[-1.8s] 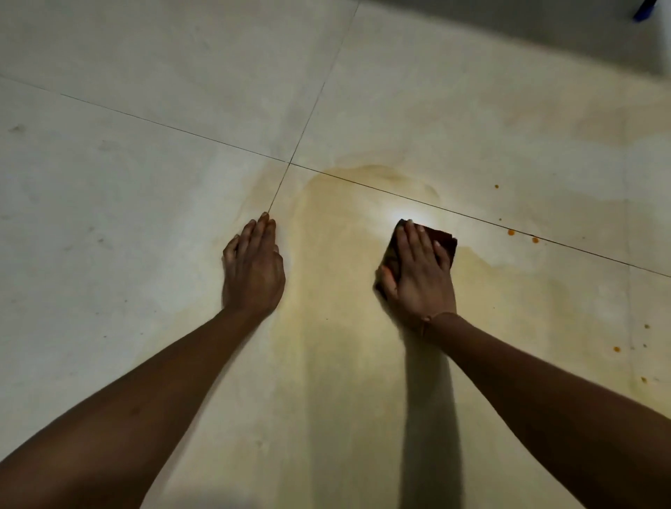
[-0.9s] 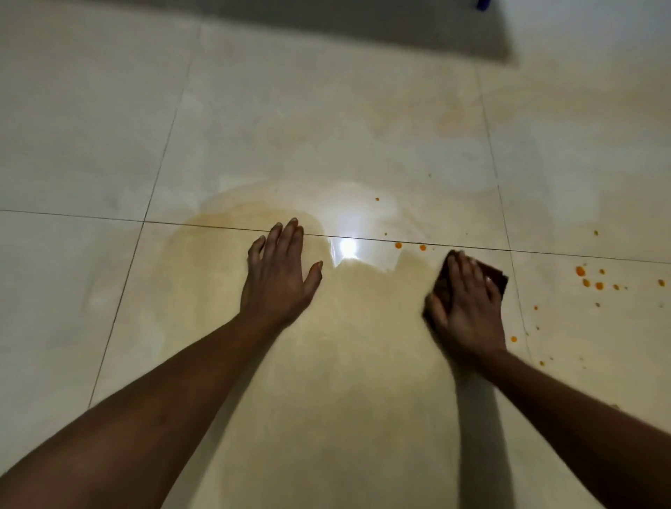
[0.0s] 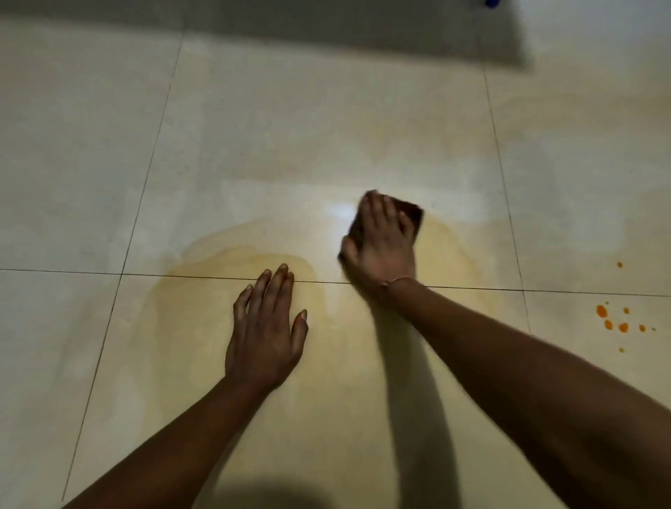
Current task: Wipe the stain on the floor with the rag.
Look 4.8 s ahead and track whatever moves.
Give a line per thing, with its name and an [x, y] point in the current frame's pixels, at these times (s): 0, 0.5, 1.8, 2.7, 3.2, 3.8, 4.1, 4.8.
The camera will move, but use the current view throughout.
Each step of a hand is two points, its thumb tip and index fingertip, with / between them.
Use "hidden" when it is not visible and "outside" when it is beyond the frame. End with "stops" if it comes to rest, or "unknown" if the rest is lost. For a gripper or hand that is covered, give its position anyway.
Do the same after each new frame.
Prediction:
dark brown rag: [385, 228] [395, 344] [607, 406] outside outside outside outside outside
left hand: [300, 313]/[287, 275] [300, 311]/[286, 274] [473, 389]/[460, 340] outside/[549, 409] outside/[551, 414] outside/[579, 453] outside/[580, 454] outside/[570, 452]
right hand: [349, 239]/[371, 199] [367, 380]/[365, 322] [558, 393]/[589, 356] [607, 502]/[649, 466] outside/[632, 495] outside/[656, 496] outside outside

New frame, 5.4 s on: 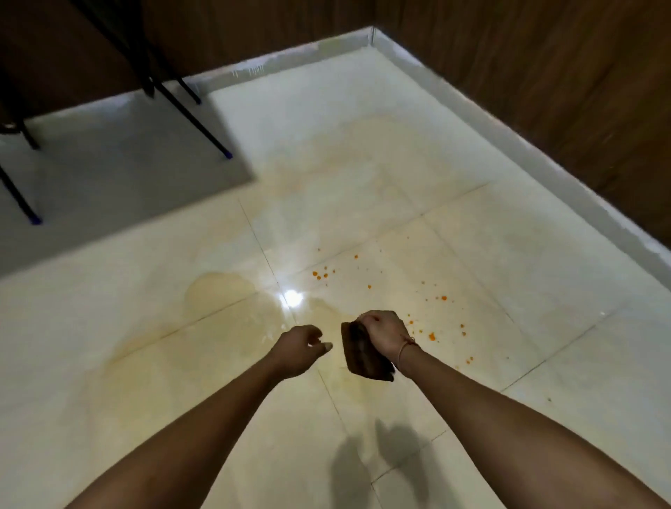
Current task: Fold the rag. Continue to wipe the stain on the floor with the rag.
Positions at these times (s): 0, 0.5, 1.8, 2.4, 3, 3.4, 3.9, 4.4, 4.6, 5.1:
dark brown rag: [364, 353] hidden hidden hidden hidden hidden outside [555, 357] [561, 402] [520, 355]

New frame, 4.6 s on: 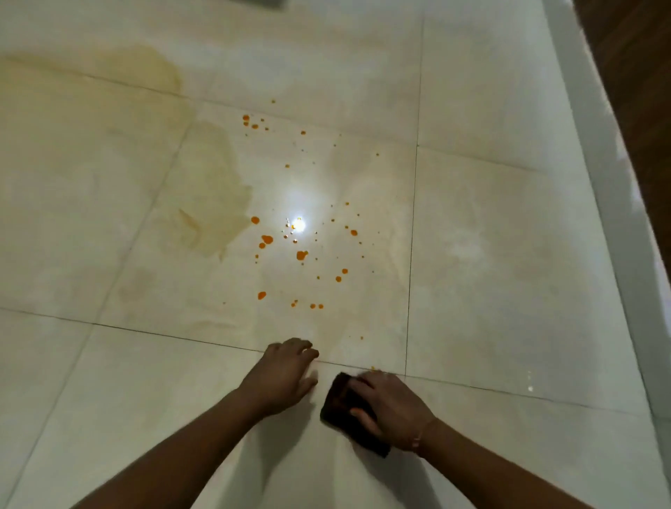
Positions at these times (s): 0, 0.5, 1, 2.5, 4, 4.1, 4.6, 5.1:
dark brown rag: [352, 412] [368, 342] [344, 308] [276, 302] [300, 221] [279, 231] [284, 267] [262, 226]
left hand: [315, 379]/[317, 355] [277, 359]/[276, 320] [239, 314]/[227, 293] [179, 335]/[162, 309] [262, 303]/[232, 250] [249, 295]/[209, 242] [242, 306]/[204, 249] [234, 315]/[189, 264]
right hand: [352, 415]/[347, 390] [339, 349]/[349, 317] [315, 310]/[334, 282] [249, 322]/[253, 288] [274, 235]/[275, 209] [255, 250]/[254, 221] [273, 295]/[258, 269] [241, 241]/[235, 218]

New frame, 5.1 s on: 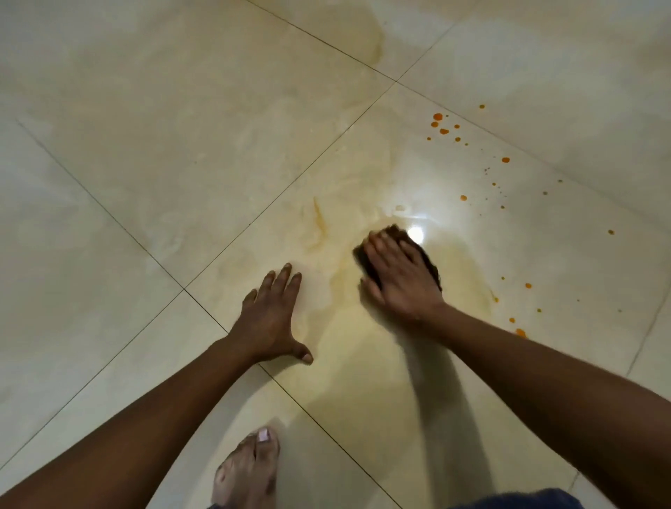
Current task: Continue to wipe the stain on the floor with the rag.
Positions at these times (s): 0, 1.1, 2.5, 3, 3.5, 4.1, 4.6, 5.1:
dark brown rag: [397, 263] [535, 337] [611, 377] [600, 350] [618, 309] [608, 196] [487, 183] [455, 225]
left hand: [314, 358]/[296, 269] [433, 346]/[428, 263] [456, 380]/[496, 309] [505, 328]/[558, 268] [516, 295]/[564, 241] [475, 258]/[461, 210] [398, 186]/[382, 169] [384, 178]/[374, 161]
right hand: [365, 272]/[370, 237] [490, 339]/[509, 300] [558, 369]/[586, 330] [547, 346]/[568, 309] [571, 301]/[595, 277] [572, 189]/[591, 168] [454, 187]/[468, 165] [424, 246]/[425, 210]

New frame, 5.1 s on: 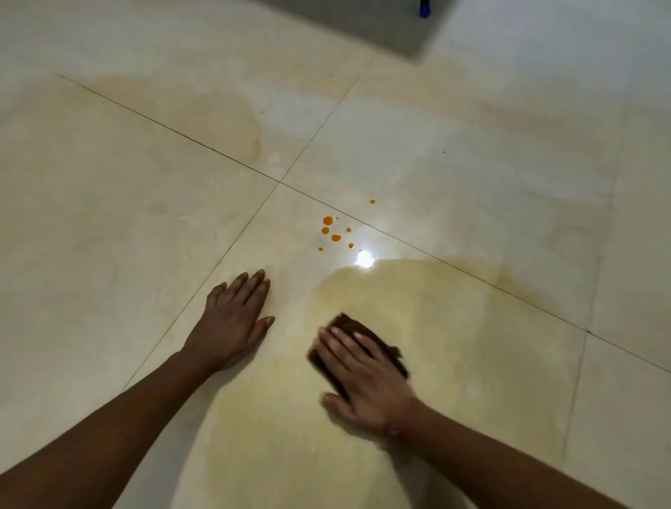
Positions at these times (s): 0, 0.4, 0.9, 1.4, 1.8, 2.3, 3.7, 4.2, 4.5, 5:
dark brown rag: [358, 358] [362, 334] [371, 262] [386, 234] [349, 274] [212, 351] [208, 329] [174, 327] [219, 302] [196, 311]
left hand: [272, 315]/[263, 283] [277, 268]/[268, 242] [270, 262]/[270, 237] [266, 261]/[269, 238] [231, 284]/[228, 261] [118, 398]/[107, 368] [122, 385]/[109, 359] stops
right hand: [326, 394]/[323, 342] [331, 365]/[328, 318] [347, 281]/[344, 245] [352, 232]/[369, 205] [308, 284]/[322, 248] [177, 393]/[183, 342] [175, 360]/[174, 315] [137, 357]/[146, 311] [184, 325]/[191, 284] [159, 340]/[168, 295]

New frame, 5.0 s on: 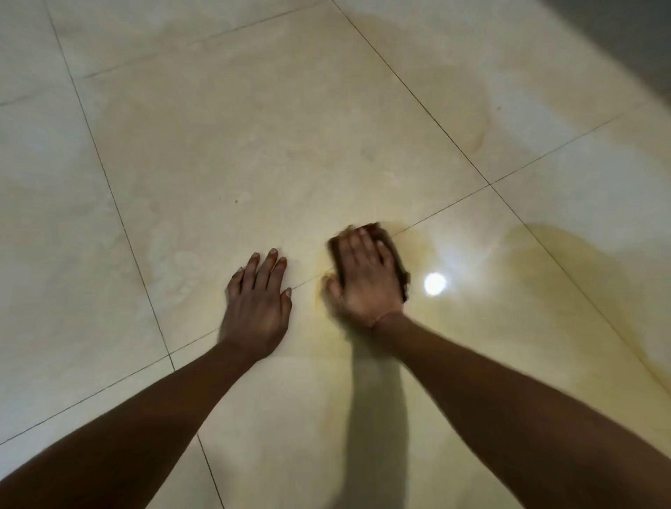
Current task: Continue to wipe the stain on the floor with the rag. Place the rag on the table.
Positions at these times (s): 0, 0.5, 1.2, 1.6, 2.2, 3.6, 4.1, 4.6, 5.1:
dark brown rag: [368, 263] [355, 336] [472, 296] [489, 271] [537, 264] hidden hidden hidden hidden
left hand: [284, 289]/[280, 263] [282, 289]/[277, 264] [415, 277]/[404, 243] [409, 277]/[404, 244] [409, 276]/[402, 244] unknown
right hand: [330, 271]/[348, 235] [324, 372]/[319, 323] [430, 303]/[443, 264] [451, 282]/[458, 244] [502, 251]/[519, 230] unknown

